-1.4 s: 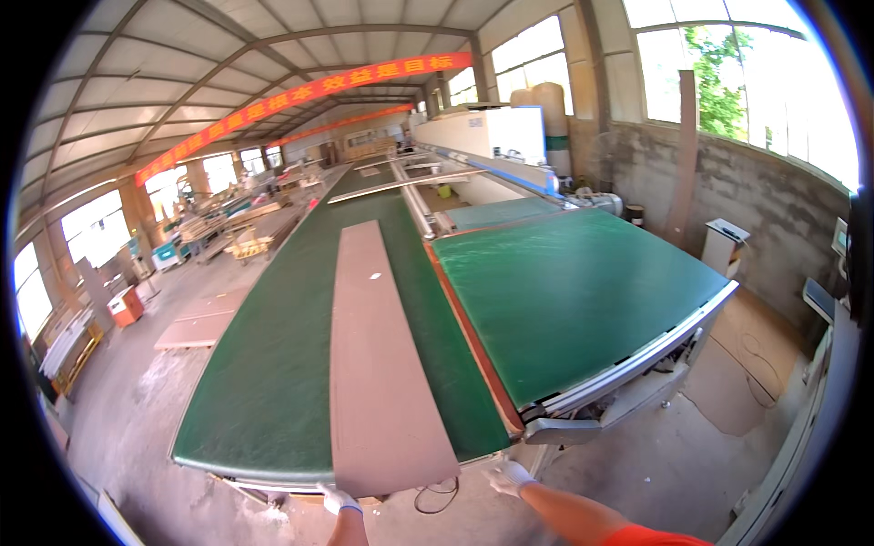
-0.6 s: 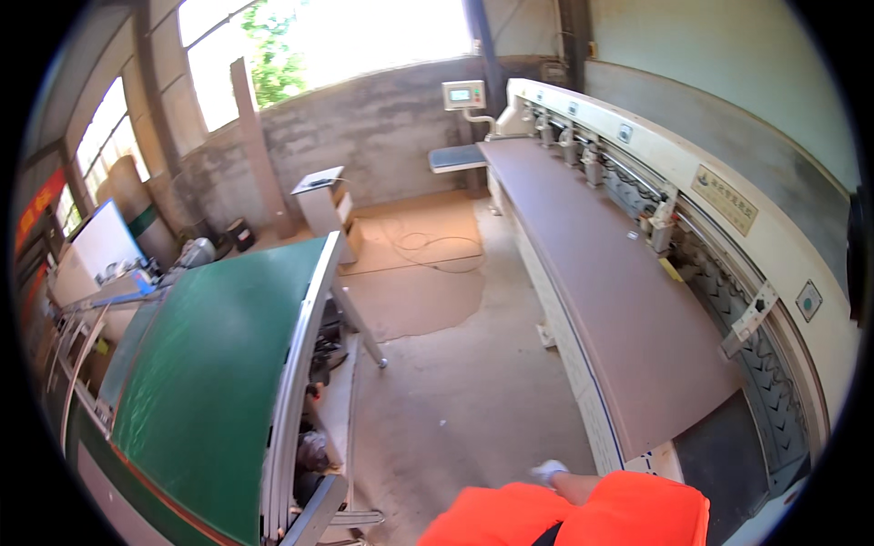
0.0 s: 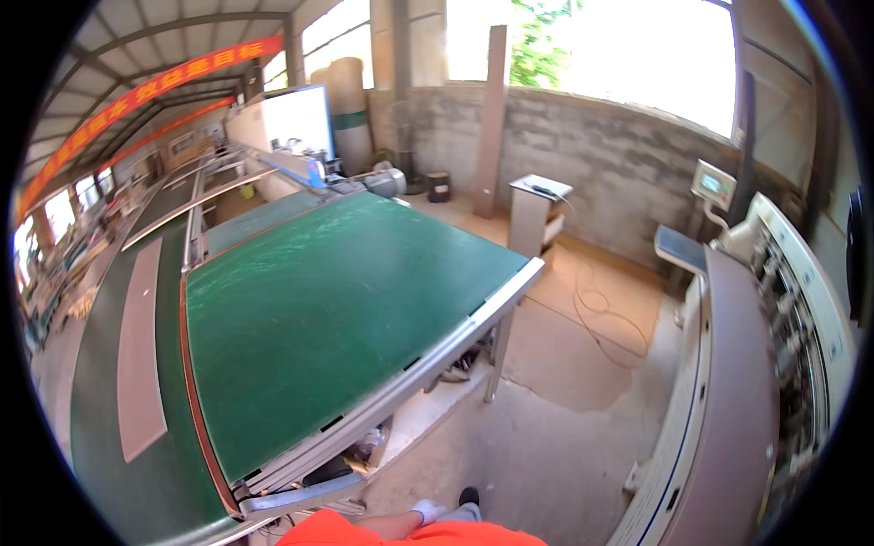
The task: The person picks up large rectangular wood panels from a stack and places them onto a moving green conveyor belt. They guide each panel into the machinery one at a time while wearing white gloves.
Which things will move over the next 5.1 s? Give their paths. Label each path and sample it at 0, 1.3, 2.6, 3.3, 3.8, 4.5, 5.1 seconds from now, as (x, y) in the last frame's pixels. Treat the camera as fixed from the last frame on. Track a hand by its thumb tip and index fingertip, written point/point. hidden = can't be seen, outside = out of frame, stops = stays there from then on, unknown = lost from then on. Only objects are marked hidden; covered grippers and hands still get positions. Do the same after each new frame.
blue and black air blow gun with hose: (544, 191) (544, 191) (537, 185) (680, 239) (680, 456) (681, 249) (552, 190)
left hand: (451, 505)/(441, 508) (650, 260)/(656, 254) (546, 250)/(542, 254) (541, 236)/(540, 238) (600, 262)/(597, 263) (552, 264)/(550, 268) (499, 260)/(499, 261)
right hand: (543, 545)/outside (632, 362)/(633, 370) (538, 202)/(542, 193) (680, 264)/(683, 276) (664, 470)/(651, 481) (682, 287)/(687, 286) (563, 203)/(560, 200)

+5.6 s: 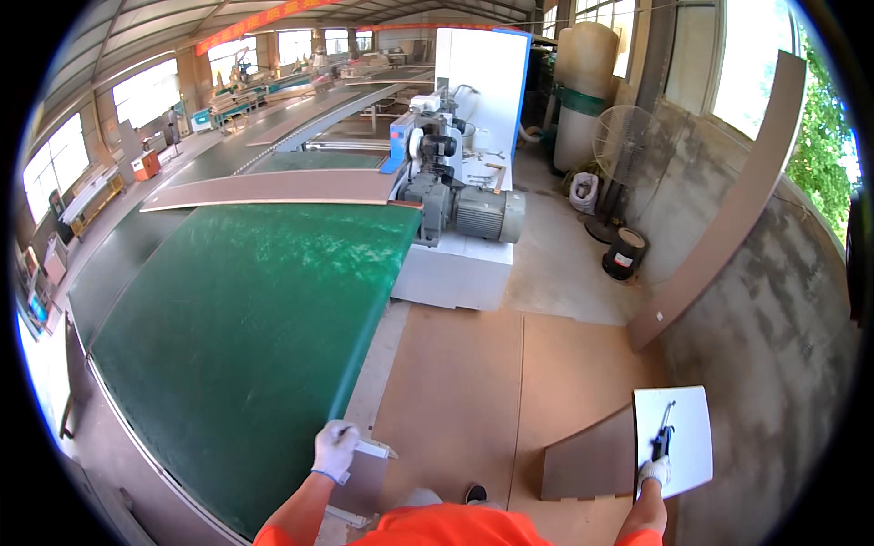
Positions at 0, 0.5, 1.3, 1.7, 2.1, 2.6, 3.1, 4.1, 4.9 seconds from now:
long narrow brown panel: (280, 188) (304, 175) (159, 239) stops
left hand: (352, 429)/(354, 429) (373, 231)/(365, 215) (180, 407)/(171, 407) (316, 478)/(295, 478) (392, 537)/outside outside unknown
right hand: (657, 465)/(664, 464) (631, 423)/(648, 419) (497, 312)/(503, 307) (467, 343)/(468, 335) (466, 428)/(463, 422) outside outside unknown

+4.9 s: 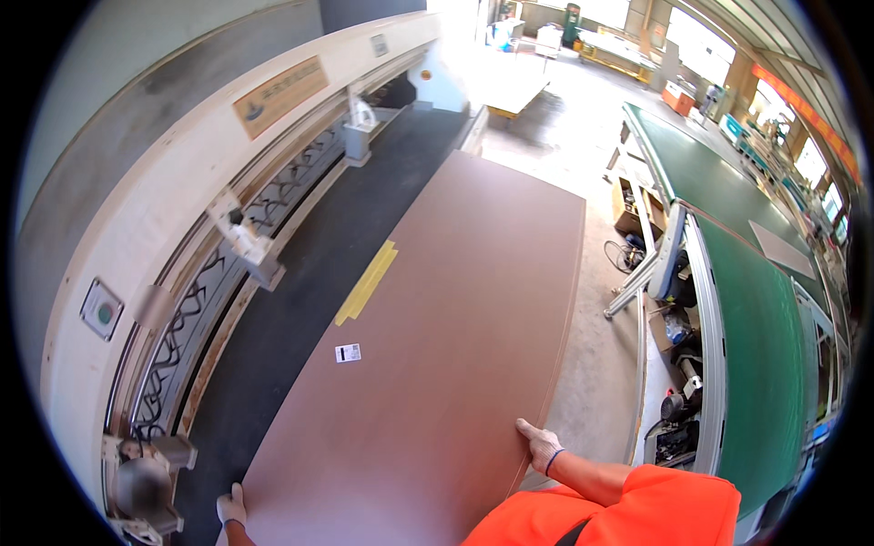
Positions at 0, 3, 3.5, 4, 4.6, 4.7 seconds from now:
wide brown panel with yellow tape: (423, 382) (583, 63) (621, 77) (657, 88) (680, 112) (682, 115)
right hand: (520, 420)/(517, 426) (584, 87)/(577, 90) (615, 93)/(608, 94) (646, 102)/(642, 110) (672, 125)/(667, 129) (673, 127)/(669, 130)

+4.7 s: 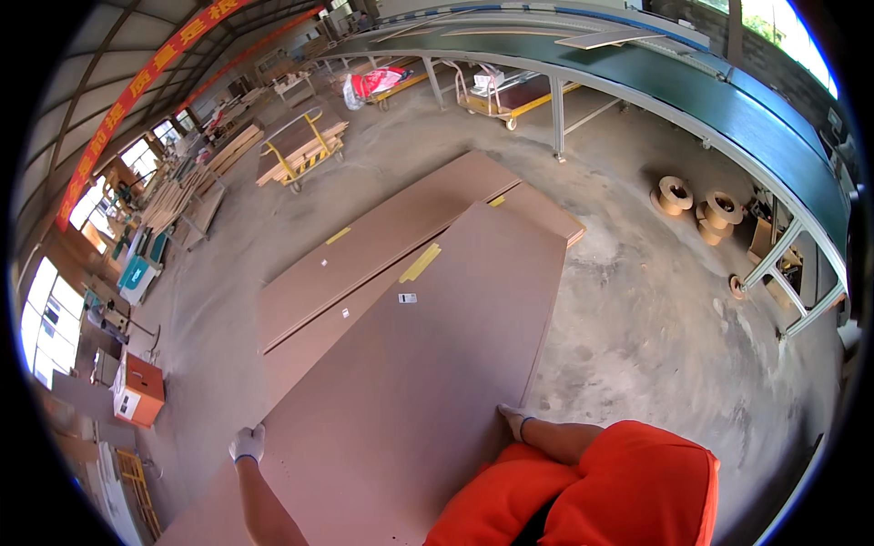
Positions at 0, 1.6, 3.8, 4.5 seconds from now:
wide brown panel with yellow tape: (403, 393) (399, 338) (522, 254) (522, 254)
left hand: (261, 428)/(256, 443) (336, 402)/(333, 412) (514, 251)/(507, 256) (614, 165)/(609, 166)
right hand: (496, 403)/(502, 415) (427, 363)/(427, 368) (616, 348)/(621, 364) (696, 334)/(695, 348)

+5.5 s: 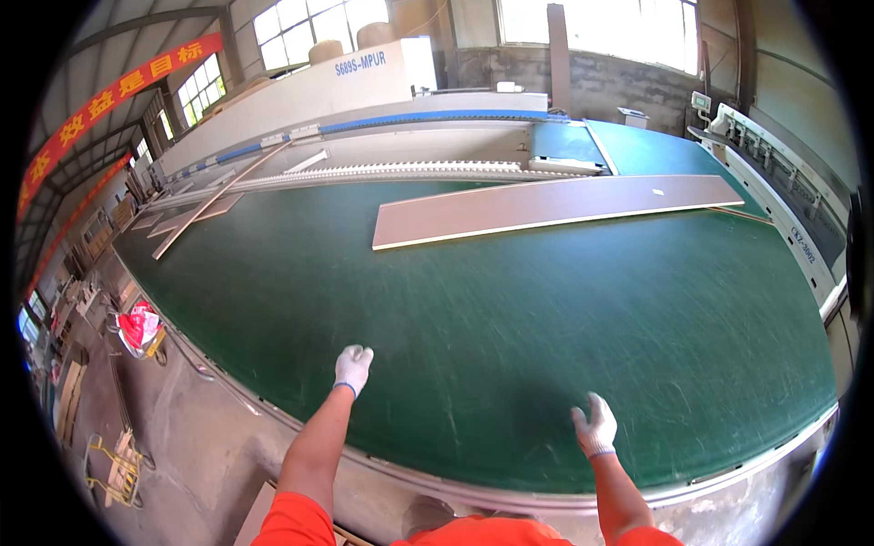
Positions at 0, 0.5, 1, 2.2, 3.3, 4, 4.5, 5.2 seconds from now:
long narrow brown panel: (563, 203) (499, 200) (471, 205) (378, 185) stops
left hand: (367, 349)/(360, 348) (366, 223)/(354, 224) (351, 212)/(356, 214) (284, 353)/(271, 345) (689, 370)/(674, 360) (800, 405)/(795, 387) (816, 373)/(810, 359) (804, 345)/(798, 340)
right hand: (574, 412)/(591, 395) (477, 362)/(508, 340) (417, 350)/(449, 330) (366, 450)/(378, 424) unknown

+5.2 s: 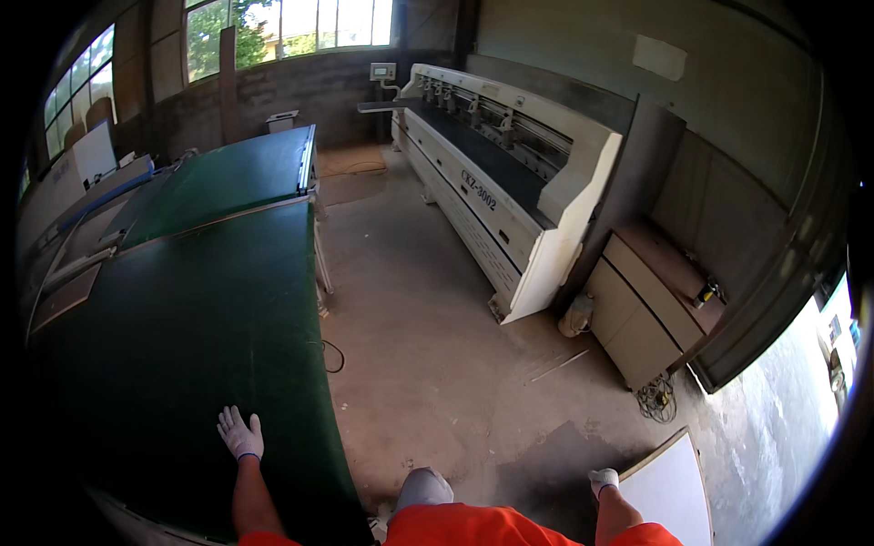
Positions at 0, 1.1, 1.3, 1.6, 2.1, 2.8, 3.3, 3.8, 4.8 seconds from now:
left hand: (251, 414)/(230, 404) (270, 307)/(253, 321) (294, 288)/(275, 301) (298, 271)/(285, 284) (277, 200)/(272, 211) (300, 178)/(288, 184) (293, 168)/(285, 173) (294, 165)/(288, 169) (296, 157)/(293, 160)
right hand: (582, 477)/(589, 481) (491, 284)/(494, 288) (465, 238)/(468, 242) (425, 219)/(426, 221) (432, 204)/(436, 208) (408, 164)/(411, 166) (362, 152)/(362, 154) (310, 127)/(310, 124) (307, 131)/(302, 129)

